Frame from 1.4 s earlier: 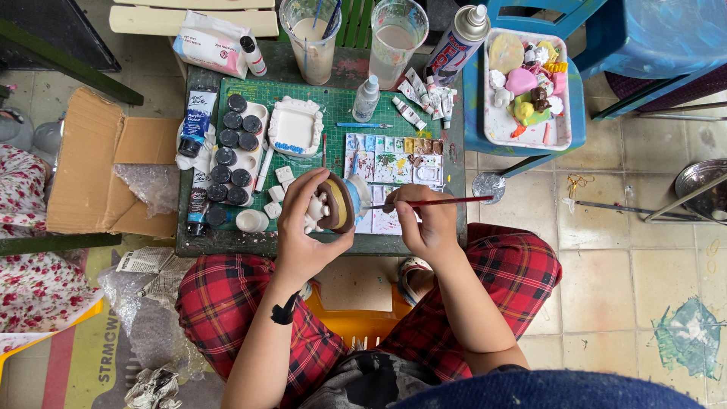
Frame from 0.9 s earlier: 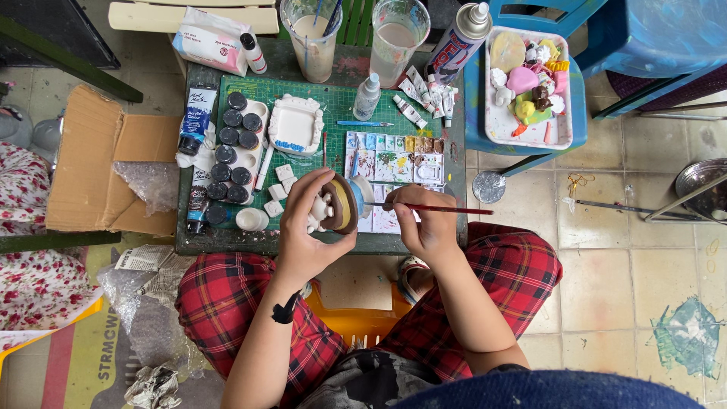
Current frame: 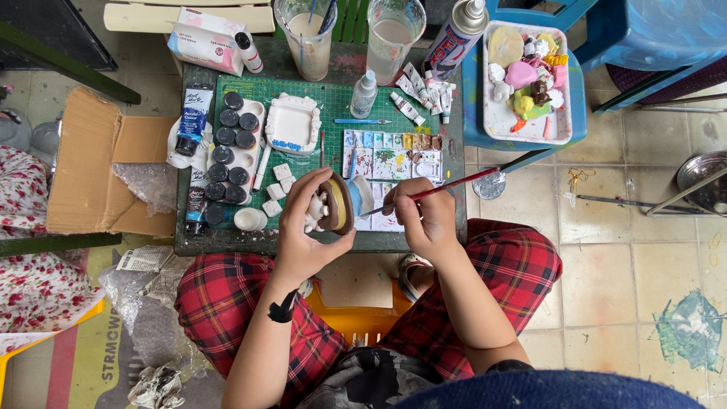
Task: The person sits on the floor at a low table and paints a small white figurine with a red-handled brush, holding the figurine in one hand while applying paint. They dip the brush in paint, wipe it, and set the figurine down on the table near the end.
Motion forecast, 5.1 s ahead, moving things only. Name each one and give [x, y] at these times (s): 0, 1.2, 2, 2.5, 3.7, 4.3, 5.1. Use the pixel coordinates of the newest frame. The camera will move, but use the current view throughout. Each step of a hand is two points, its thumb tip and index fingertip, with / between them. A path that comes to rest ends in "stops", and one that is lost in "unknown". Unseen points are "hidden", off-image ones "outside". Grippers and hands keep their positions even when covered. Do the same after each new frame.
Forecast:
red-handled paintbrush: [429, 192] [432, 191] [435, 193] [440, 195] [440, 200] [439, 205] [438, 208]
left hand: [353, 229]/[331, 172] [354, 236]/[335, 177] [353, 237]/[336, 177] [352, 236]/[333, 176] [354, 238]/[336, 178] [357, 240]/[344, 182] [358, 240]/[345, 183]

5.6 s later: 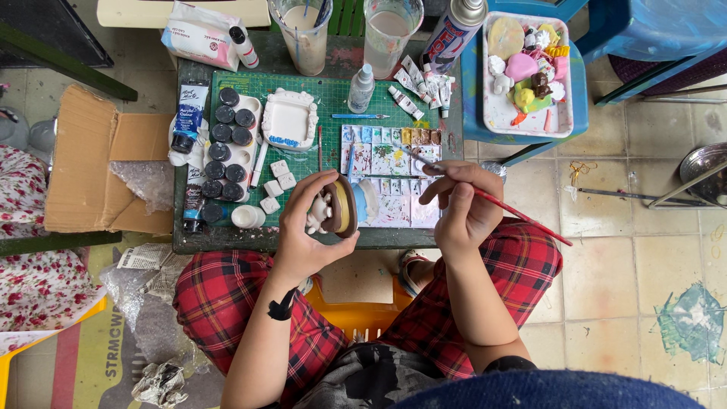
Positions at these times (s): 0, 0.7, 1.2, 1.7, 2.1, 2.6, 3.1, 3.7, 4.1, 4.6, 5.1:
red-handled paintbrush: [486, 197] [449, 170] [450, 180] [455, 184] [441, 182] [445, 186] [446, 193] [447, 193] [452, 191] [439, 193] [432, 209]
left hand: [356, 231]/[335, 175] [357, 239]/[349, 189] [357, 241]/[353, 191] [357, 242]/[354, 192] [356, 241]/[352, 192] [355, 239]/[350, 190] [355, 242]/[352, 194] [354, 242]/[352, 194] [357, 238]/[342, 186] [357, 241]/[344, 187] [357, 238]/[339, 183]
right hand: [462, 185]/[459, 173] [410, 182]/[414, 187] [408, 180]/[411, 183] [409, 178]/[413, 179] [401, 188]/[403, 193] [402, 187]/[403, 190] [404, 187]/[405, 189] [405, 190]/[405, 194] [407, 193]/[409, 200] [392, 196]/[400, 201] [385, 203]/[398, 207]

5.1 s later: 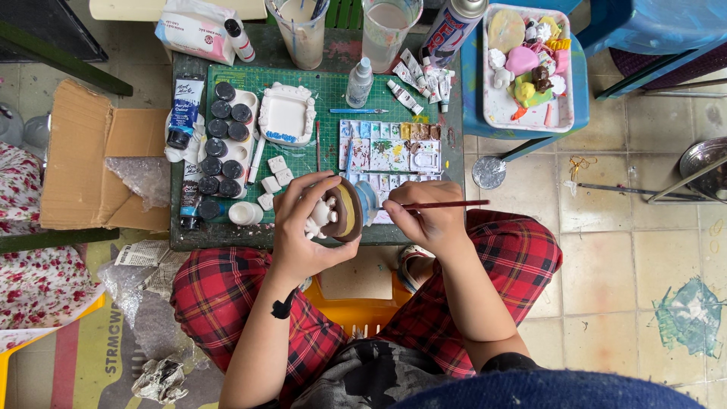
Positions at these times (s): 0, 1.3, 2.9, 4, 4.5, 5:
red-handled paintbrush: [432, 206] [449, 202] [439, 197] [454, 205] [449, 212] [449, 212]
left hand: [355, 235]/[337, 180] [352, 233]/[333, 178] [352, 231]/[331, 176] [354, 227]/[352, 208] [353, 223]/[341, 203] [353, 223]/[339, 203]
right hand: [384, 200]/[397, 204] [395, 191]/[403, 194] [394, 190]/[399, 197] [405, 186]/[407, 189] [397, 193]/[398, 196] [400, 194]/[401, 197]

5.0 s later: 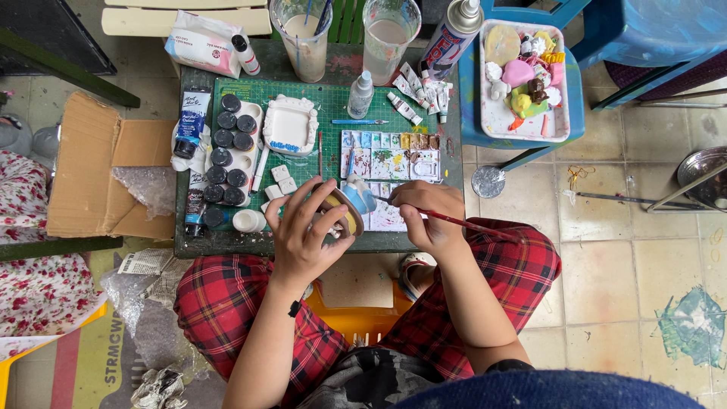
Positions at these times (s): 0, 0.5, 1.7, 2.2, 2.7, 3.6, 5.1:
white and blue figurine with brown and yellow disc: [345, 210] [345, 211] [354, 211] [355, 211] [356, 212] [350, 214] [322, 225]
red-handled paintbrush: [448, 218] [451, 220] [440, 218] [443, 215] [444, 209] [477, 206] [424, 234]
left hand: [354, 230]/[341, 210] [354, 232]/[344, 211] [354, 230]/[364, 220] [358, 232]/[367, 223] [360, 232]/[367, 224] [359, 234]/[344, 213] [289, 201]/[355, 210]
right hand: [400, 201]/[401, 204] [402, 200]/[402, 204] [393, 198]/[396, 201] [395, 198]/[395, 201] [400, 198]/[399, 203] [431, 193]/[424, 197] [374, 220]/[380, 216]

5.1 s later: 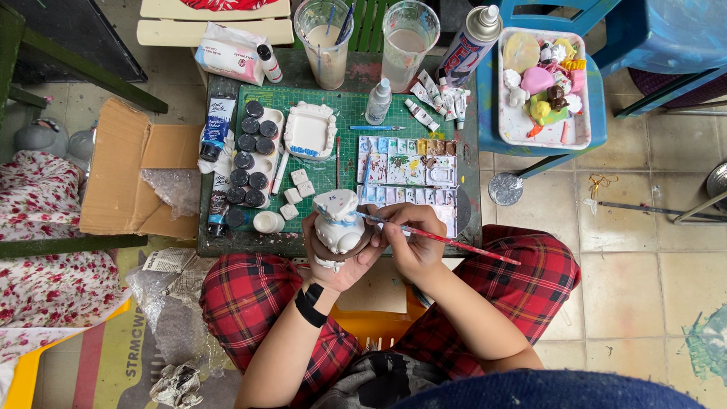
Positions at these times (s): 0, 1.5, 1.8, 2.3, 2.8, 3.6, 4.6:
white and blue figurine with brown and yellow disc: [338, 227] [346, 218] [353, 220] [353, 224] [353, 224] [356, 224] [352, 207]
red-handled paintbrush: [438, 239] [491, 186] [475, 200] [468, 209] [463, 206] [471, 205] [432, 213]
left hand: [307, 203]/[370, 213] [365, 239]/[331, 188] [366, 240]/[339, 192] [366, 243]/[343, 195] [366, 243]/[343, 198] [369, 242]/[349, 203] [342, 215]/[340, 181]
right hand: [389, 224]/[395, 220] [431, 184]/[431, 185] [415, 209]/[416, 213] [404, 208]/[404, 209] [404, 211]/[404, 214] [411, 206]/[408, 212] [392, 189]/[399, 191]

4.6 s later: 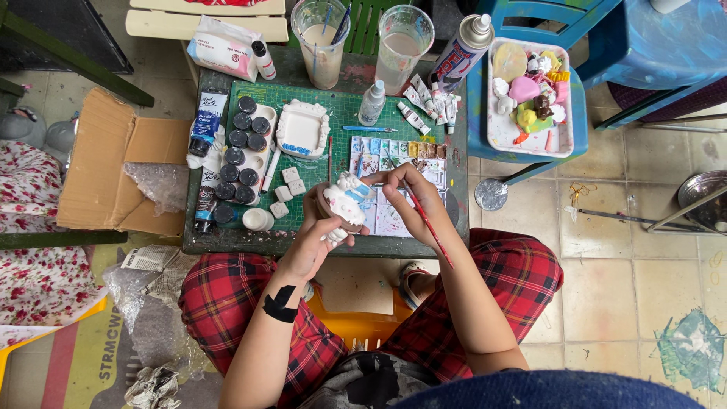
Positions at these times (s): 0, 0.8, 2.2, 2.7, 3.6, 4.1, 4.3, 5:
white and blue figurine with brown and yellow disc: [344, 206] [319, 188] [312, 204] [312, 206] [335, 198] [329, 193] [327, 192] [316, 190]
red-handled paintbrush: [423, 214] [410, 226] [437, 240] [437, 244] [461, 200] [410, 226] [412, 227] [402, 225]
left hand: [334, 214]/[332, 181] [328, 208]/[306, 165] [325, 221]/[303, 176] [328, 224]/[305, 176] [289, 186]/[346, 179] [310, 193]/[325, 175] [345, 215]/[320, 177] [337, 207]/[279, 161]
right hand: [384, 189]/[391, 191] [375, 193]/[374, 196] [377, 218]/[378, 217] [375, 220]/[373, 220] [419, 189]/[418, 186] [385, 190]/[377, 196] [384, 188]/[375, 195] [373, 192]/[363, 202]

